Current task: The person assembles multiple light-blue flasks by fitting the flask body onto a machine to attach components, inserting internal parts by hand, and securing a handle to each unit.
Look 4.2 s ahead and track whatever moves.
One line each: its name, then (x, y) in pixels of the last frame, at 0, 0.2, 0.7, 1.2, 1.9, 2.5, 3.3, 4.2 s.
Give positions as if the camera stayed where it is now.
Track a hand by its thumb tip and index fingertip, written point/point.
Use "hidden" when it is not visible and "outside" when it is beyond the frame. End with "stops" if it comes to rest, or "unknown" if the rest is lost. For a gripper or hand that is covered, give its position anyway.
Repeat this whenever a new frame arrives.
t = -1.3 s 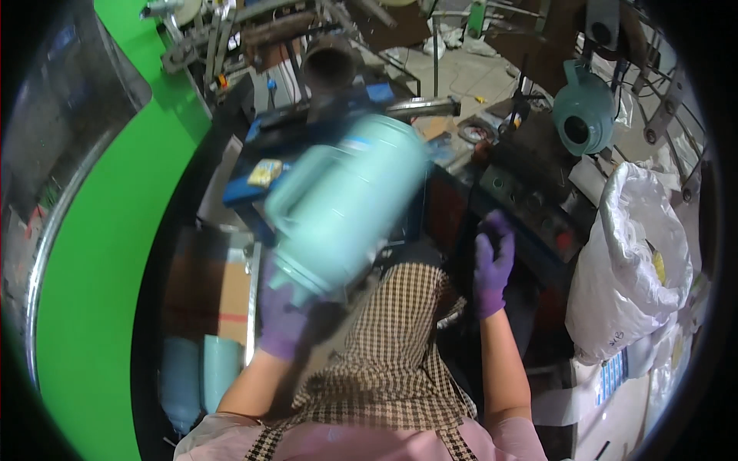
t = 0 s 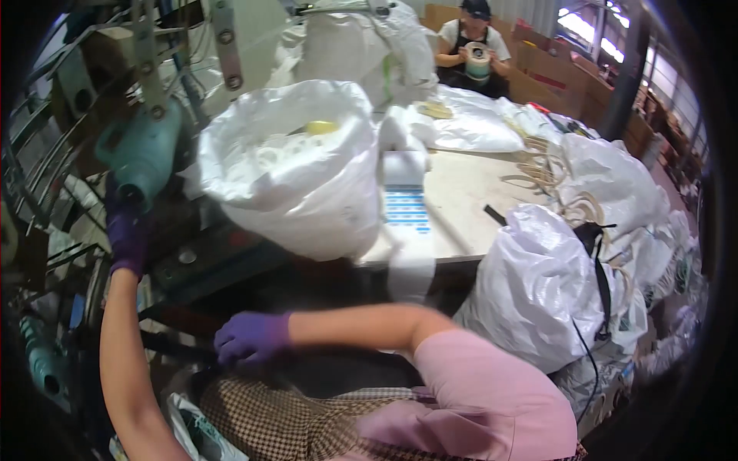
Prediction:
light-blue flask body: (143, 150) (148, 192) (241, 381) (256, 361) (249, 388) (250, 382) (219, 394) (215, 399)
bunch of beige handles: (579, 211) (579, 211) (582, 214) (560, 186) (475, 184) stops
beige flask handle: hidden hidden hidden hidden hidden (583, 106) (154, 304) (258, 414)
left hand: (137, 211)/(115, 180) (142, 269)/(113, 241) (136, 335)/(143, 321) (171, 321)/(184, 315) (157, 337)/(176, 328) (179, 341)/(176, 327) (165, 361)/(160, 331) (205, 412)/(200, 381)
right hand: (238, 361)/(226, 358) (354, 240)/(344, 238) (574, 199)/(599, 201) (544, 205)/(547, 201) (502, 149)/(506, 143) (540, 137)/(543, 134) (197, 297)/(189, 305) (199, 315)/(196, 307)

